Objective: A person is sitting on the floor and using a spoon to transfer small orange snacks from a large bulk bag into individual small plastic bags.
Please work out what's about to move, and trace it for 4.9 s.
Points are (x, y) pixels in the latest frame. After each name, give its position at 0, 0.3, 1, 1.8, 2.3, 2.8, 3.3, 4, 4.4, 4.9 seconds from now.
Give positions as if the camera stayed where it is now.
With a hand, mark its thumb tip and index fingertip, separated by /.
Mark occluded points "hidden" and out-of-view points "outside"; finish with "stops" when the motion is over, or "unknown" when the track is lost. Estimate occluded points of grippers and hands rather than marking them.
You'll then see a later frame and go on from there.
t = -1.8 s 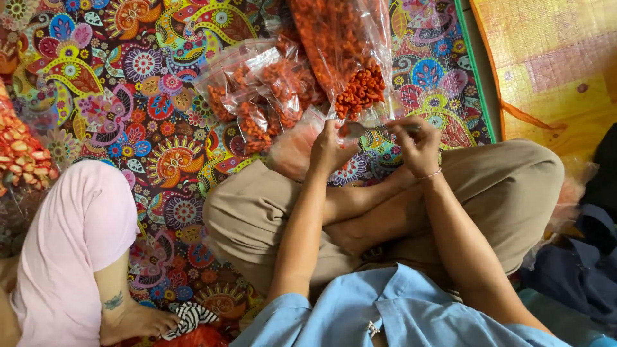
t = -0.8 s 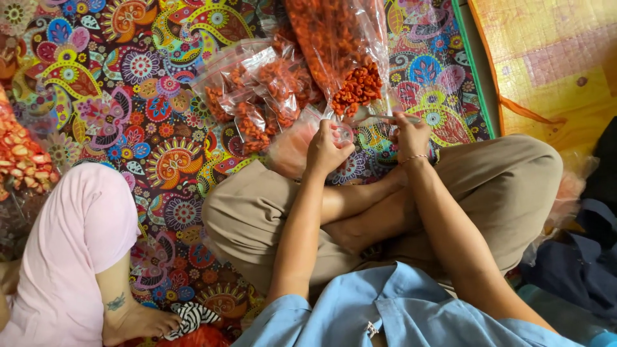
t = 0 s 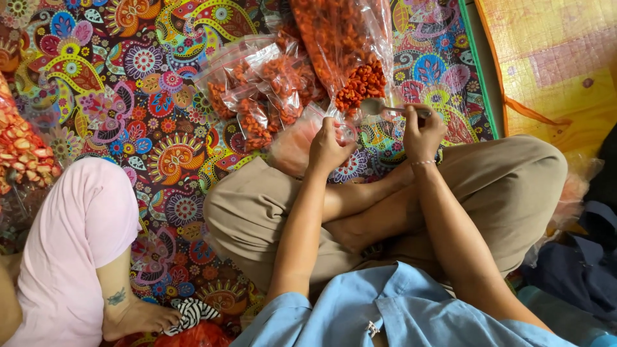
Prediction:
metal spoon: (390, 109) (382, 116) (372, 122) (385, 111) (379, 113) (380, 114) (380, 111) (374, 117) (372, 120) (385, 109)
right hand: (412, 107)/(405, 108) (397, 115)/(396, 115) (393, 114)/(387, 115) (400, 109)/(397, 107) (397, 111)/(393, 110) (411, 106)/(403, 106) (405, 105)/(397, 106) (391, 113)/(388, 111) (401, 108)/(395, 108) (408, 108)/(400, 106)

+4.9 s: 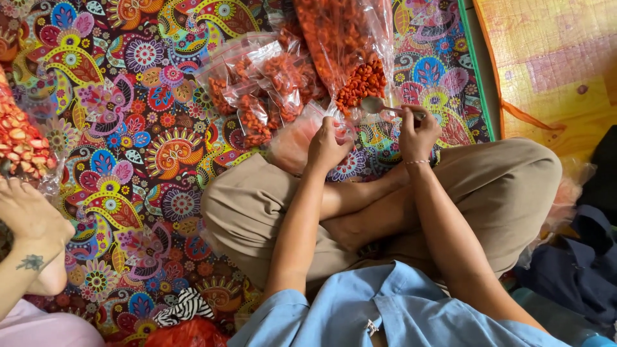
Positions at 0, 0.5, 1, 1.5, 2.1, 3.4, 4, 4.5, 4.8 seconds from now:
metal spoon: (390, 109) (374, 117) (373, 120) (375, 124) (343, 148) stops
small clear zip bag: (344, 132) (343, 133) (344, 132) (344, 132) (349, 137) (345, 136) (351, 147) stops
left hand: (350, 142)/(337, 128) (350, 143)/(337, 129) (352, 143)/(338, 128) (351, 143)/(338, 127) (372, 153)/(353, 124) (341, 122)/(347, 118) (342, 124)/(343, 127) (338, 124)/(342, 126) (350, 129)/(353, 132)
right hand: (410, 110)/(403, 108) (390, 117)/(387, 113) (399, 112)/(394, 112) (381, 132)/(379, 130) (361, 142)/(362, 146) (357, 124)/(359, 123) (356, 125)/(354, 127) (354, 127)/(355, 126) (353, 132)/(354, 131)

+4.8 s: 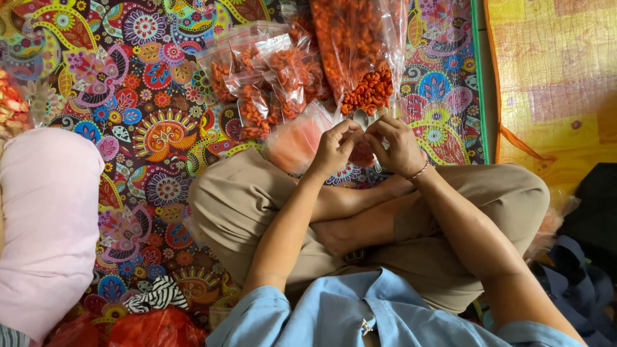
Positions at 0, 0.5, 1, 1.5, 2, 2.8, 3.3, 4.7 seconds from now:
small clear zip bag: (362, 149) (355, 144) (359, 136) (334, 131) (257, 85) stops
small clear zip bag: hidden hidden hidden hidden hidden hidden (311, 134) (358, 138)
left hand: (364, 132)/(367, 136) (353, 124)/(358, 126) (372, 146)/(369, 131) (338, 126)/(329, 117) (263, 88)/(240, 79) (302, 139)/(303, 121) (308, 131)/(306, 109) (360, 137)/(358, 143)
right hand: (366, 136)/(367, 135) (372, 131)/(374, 134) (385, 120)/(389, 126) (363, 135)/(364, 132) (362, 139)/(362, 135) (363, 142)/(361, 136) (360, 141)/(359, 134) (364, 139)/(363, 127)

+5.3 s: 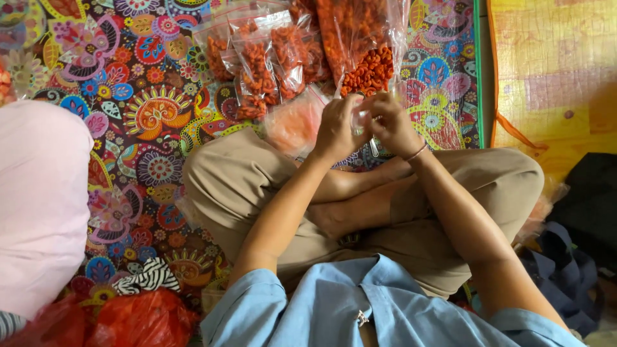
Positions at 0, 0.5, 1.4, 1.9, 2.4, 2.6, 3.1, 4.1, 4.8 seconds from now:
metal spoon: (372, 143) (372, 143) (372, 143) (379, 116) (397, 105) (396, 110) (389, 105) (389, 103) (412, 95)
small clear zip bag: (360, 118) (338, 105) (343, 108) (346, 108) (349, 107) (349, 107) (353, 114) (348, 110) (353, 114)
left hand: (371, 119)/(364, 97) (348, 115)/(339, 83) (349, 122)/(343, 92) (350, 123)/(347, 93) (352, 124)/(350, 95) (352, 124)/(351, 95) (357, 132)/(354, 101) (357, 126)/(352, 100) (361, 125)/(353, 104)
right hand: (367, 116)/(361, 117) (373, 131)/(379, 116) (364, 111)/(376, 105) (379, 132)/(386, 128) (416, 123)/(414, 121) (407, 125)/(403, 124) (408, 119)/(404, 114) (392, 115)/(393, 112) (409, 111)/(410, 111)

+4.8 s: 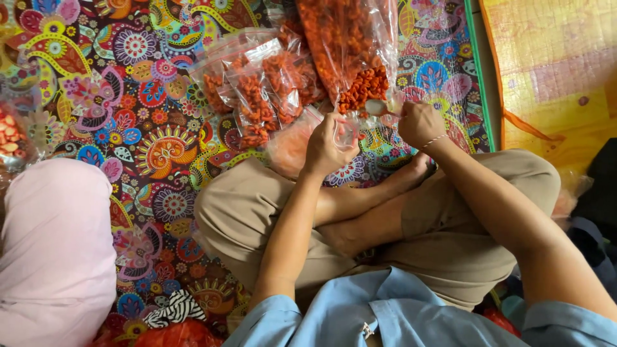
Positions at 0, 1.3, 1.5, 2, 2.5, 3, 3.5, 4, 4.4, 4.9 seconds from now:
metal spoon: (394, 113) (387, 114) (374, 122) (391, 116) (374, 126) (366, 127) (392, 104) (398, 99) (399, 116) (396, 118)
small clear zip bag: (345, 132) (343, 131) (343, 132) (341, 131) (338, 129) (343, 132) (354, 144) (356, 139) stops
left hand: (356, 142)/(344, 124) (350, 143)/(338, 125) (355, 141)/(339, 123) (346, 141)/(334, 123) (346, 138)/(332, 121) (353, 138)/(335, 123) (374, 149)/(359, 128) (373, 150)/(356, 130) (368, 148)/(353, 130) (366, 149)/(349, 129)
right hand: (404, 118)/(405, 118) (408, 119)/(403, 116) (395, 125)/(391, 124) (405, 118)/(403, 118) (387, 130)/(383, 127) (385, 128)/(381, 129) (409, 104)/(408, 101) (408, 101)/(403, 100) (412, 118)/(410, 117) (420, 122)/(416, 121)

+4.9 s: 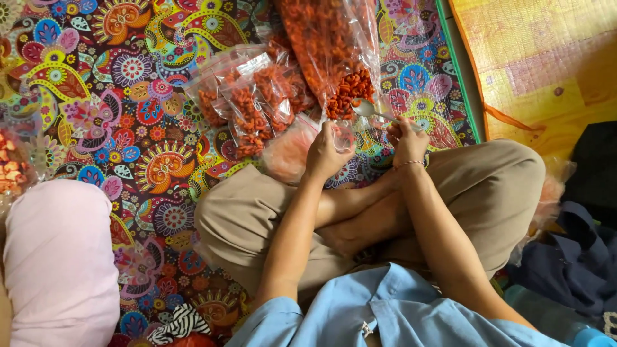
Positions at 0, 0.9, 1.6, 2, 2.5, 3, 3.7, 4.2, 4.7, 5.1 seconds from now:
metal spoon: (382, 116) (383, 122) (380, 136) (373, 138) (383, 131) (362, 144) (373, 116) (387, 117) (388, 108) (381, 112)
right hand: (406, 118)/(402, 117) (392, 119)/(390, 120) (393, 140)/(389, 137) (385, 137)/(382, 134) (405, 132)/(398, 130) (366, 149)/(363, 146) (389, 114)/(386, 115) (411, 113)/(403, 114) (392, 114)/(387, 109) (391, 115)/(388, 113)

